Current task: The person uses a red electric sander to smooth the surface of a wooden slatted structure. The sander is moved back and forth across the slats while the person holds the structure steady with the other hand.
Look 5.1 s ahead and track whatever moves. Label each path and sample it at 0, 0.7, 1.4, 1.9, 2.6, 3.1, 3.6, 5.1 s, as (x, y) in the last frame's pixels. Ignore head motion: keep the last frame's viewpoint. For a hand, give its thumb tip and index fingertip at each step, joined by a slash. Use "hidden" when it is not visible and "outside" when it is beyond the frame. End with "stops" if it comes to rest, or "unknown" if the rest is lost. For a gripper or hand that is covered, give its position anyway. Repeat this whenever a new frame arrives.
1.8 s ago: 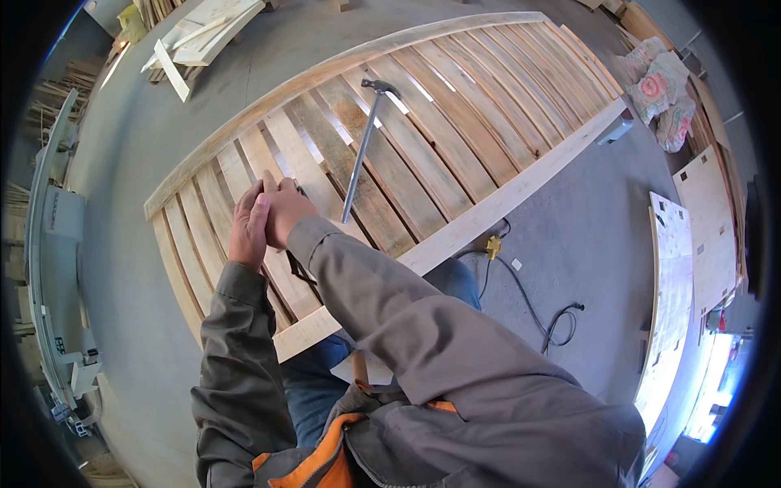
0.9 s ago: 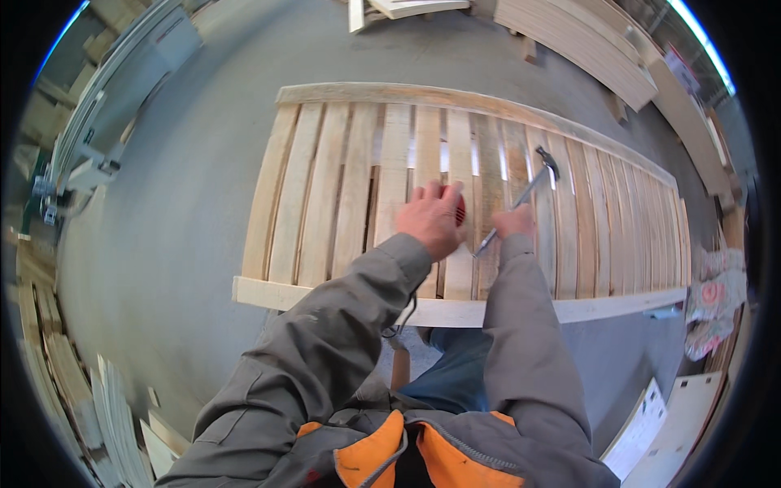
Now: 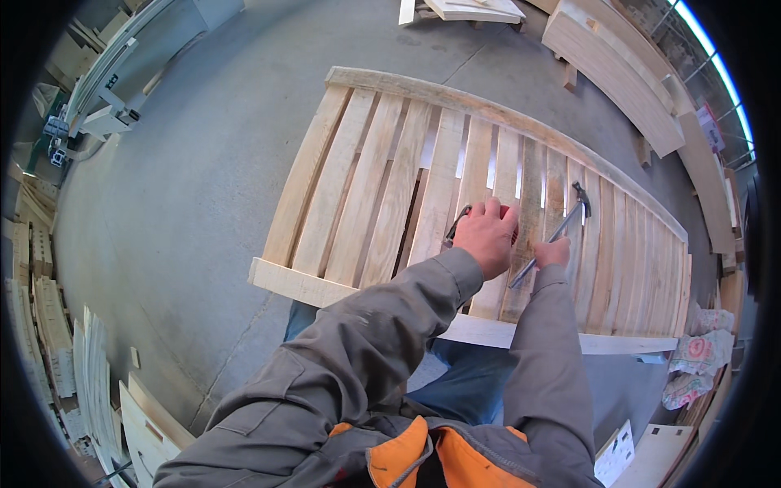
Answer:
claw hammer with metal handle: (558, 234) (547, 171) (394, 176) (389, 183) stops
red electric sander: (486, 226) (492, 235) (481, 226) (470, 229) (475, 242) (489, 178) (494, 211) (505, 148)
left hand: (511, 245)/(512, 210) (512, 257)/(518, 219) (497, 254)/(501, 208) (501, 240)/(495, 206) (444, 248)/(450, 224) (290, 248)/(289, 235) (298, 243)/(293, 233) (288, 257)/(281, 239)
right hand: (540, 242)/(557, 240) (538, 176)/(535, 168) (388, 168)/(398, 167) (501, 231)/(522, 218) (474, 228)/(508, 211) (490, 165)/(516, 144) (494, 201)/(525, 175) (502, 134)/(526, 115)

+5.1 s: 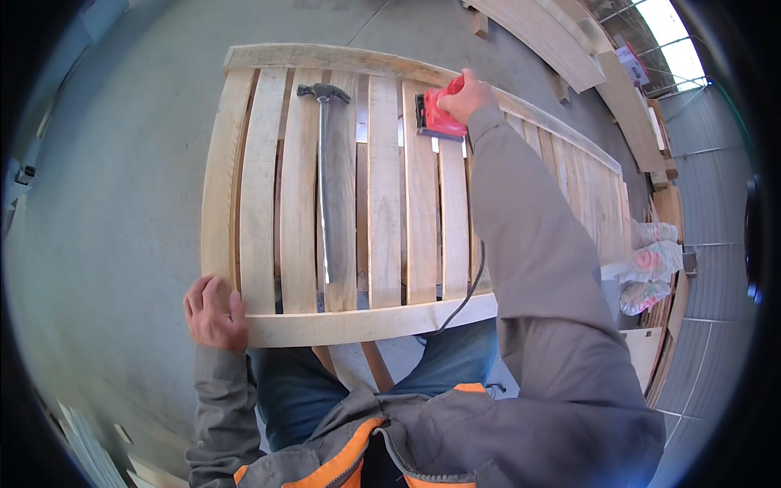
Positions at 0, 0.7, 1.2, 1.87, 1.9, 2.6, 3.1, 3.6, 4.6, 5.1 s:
red electric sander: (443, 111) (447, 230) (441, 152) (445, 111) (447, 121) (439, 113) (435, 121) (434, 102) (445, 115) (443, 118)
right hand: (441, 97)/(464, 73) (451, 230)/(475, 185) (442, 145)/(467, 111) (443, 104)/(461, 78) (446, 111)/(465, 83) (440, 102)/(462, 74) (437, 115)/(457, 81) (431, 91)/(453, 68) (446, 104)/(464, 86) (443, 107)/(464, 86)

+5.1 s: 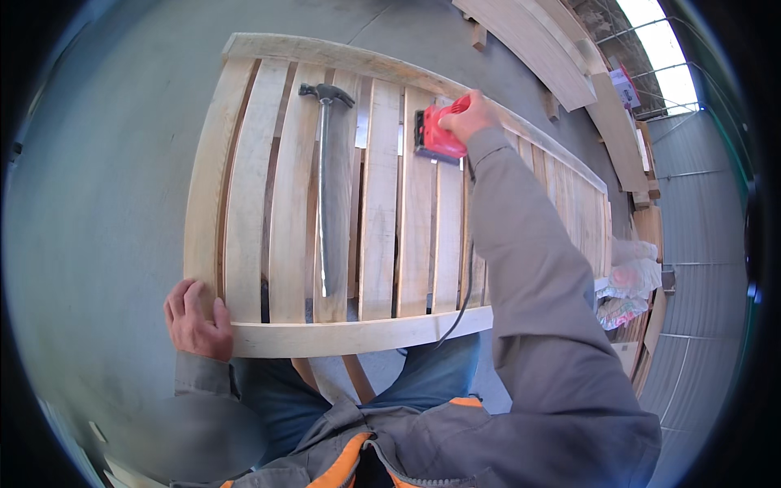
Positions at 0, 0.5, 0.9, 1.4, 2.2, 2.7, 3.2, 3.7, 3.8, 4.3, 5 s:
red electric sander: (442, 129) (449, 126) (456, 205) (442, 145) (447, 161) (446, 264) (430, 193) (445, 127) (440, 137) (447, 230) (433, 229)
left hand: (212, 305)/(198, 284) (213, 306)/(198, 284) (213, 302)/(199, 282) (210, 304)/(196, 283) (210, 300)/(197, 280) (211, 292)/(198, 275) (209, 294)/(196, 277) (210, 297)/(197, 279) (209, 297)/(196, 279) (210, 288)/(197, 272) (209, 285)/(196, 269)
right hand: (443, 118)/(465, 99) (450, 117)/(469, 98) (459, 201)/(480, 169) (447, 135)/(467, 114) (448, 152)/(472, 129) (447, 266)/(474, 229) (433, 187)/(459, 157) (444, 113)/(465, 96) (441, 122)/(465, 105) (450, 225)/(477, 196) (436, 227)/(464, 196)

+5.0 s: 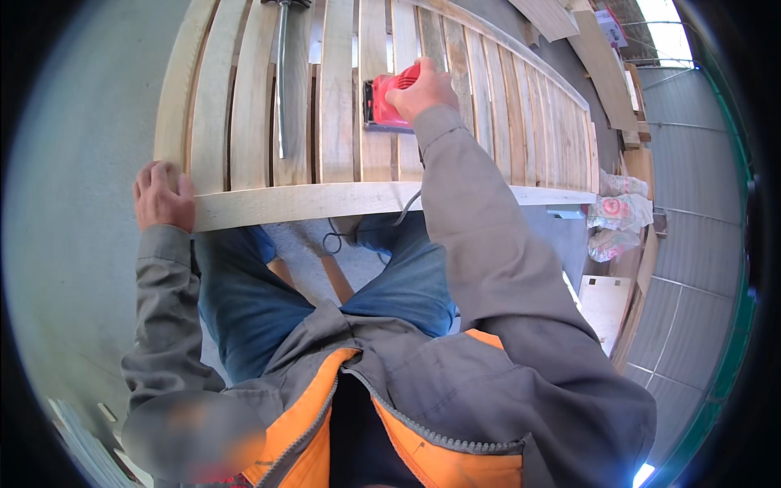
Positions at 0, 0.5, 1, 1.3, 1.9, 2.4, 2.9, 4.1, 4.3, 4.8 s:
red electric sander: (392, 100) (399, 146) (391, 148) (398, 128) (384, 148) (389, 111) (381, 37) (382, 115) (387, 145) (393, 95)
right hand: (393, 95)/(420, 70) (398, 141)/(428, 109) (392, 145)/(420, 112) (399, 124)/(429, 93) (386, 149)/(415, 113) (390, 106)/(421, 75) (381, 25)/(405, 4) (382, 110)/(411, 78) (389, 142)/(417, 108) (395, 90)/(421, 61)

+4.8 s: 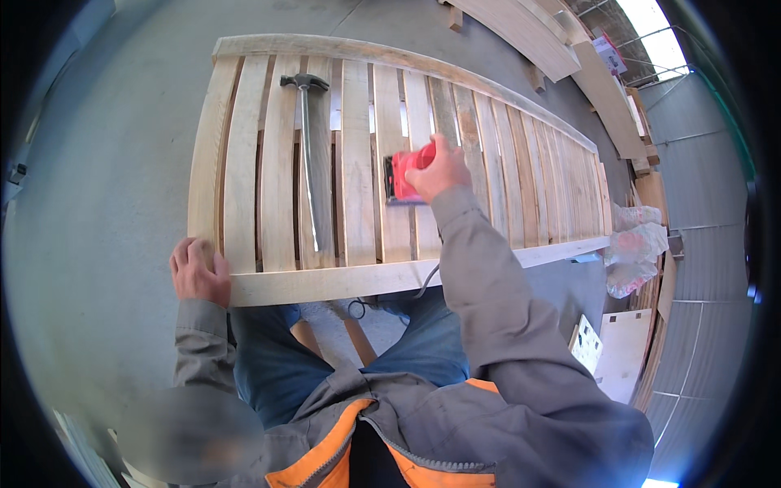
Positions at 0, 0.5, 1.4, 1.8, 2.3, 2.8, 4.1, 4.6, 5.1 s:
red electric sander: (411, 174) (406, 96) (405, 147) (422, 215) (418, 189) (414, 122) (424, 170) (427, 225) (418, 180)
right hand: (413, 171)/(436, 139) (405, 83)/(425, 63) (402, 129)/(429, 110) (424, 215)/(448, 179) (421, 187)/(445, 151) (414, 111)/(436, 84) (427, 161)/(446, 133) (431, 225)/(453, 188) (419, 175)/(441, 141)

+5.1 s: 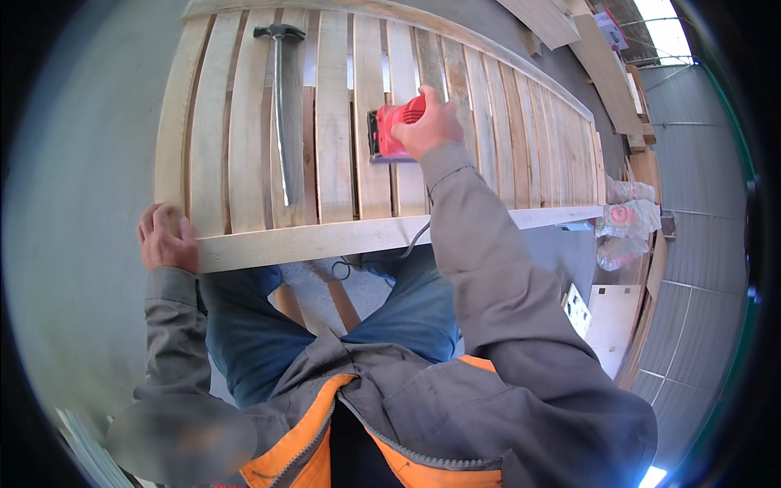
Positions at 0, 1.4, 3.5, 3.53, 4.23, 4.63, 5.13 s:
red electric sander: (398, 131) (401, 152) (413, 186) (411, 184) (410, 183) (411, 185) (416, 186)
right hand: (399, 124)/(424, 89) (404, 148)/(427, 109) (413, 181)/(442, 144) (414, 182)/(442, 145) (414, 180)/(441, 144) (414, 183)/(440, 145) (419, 187)/(445, 150)

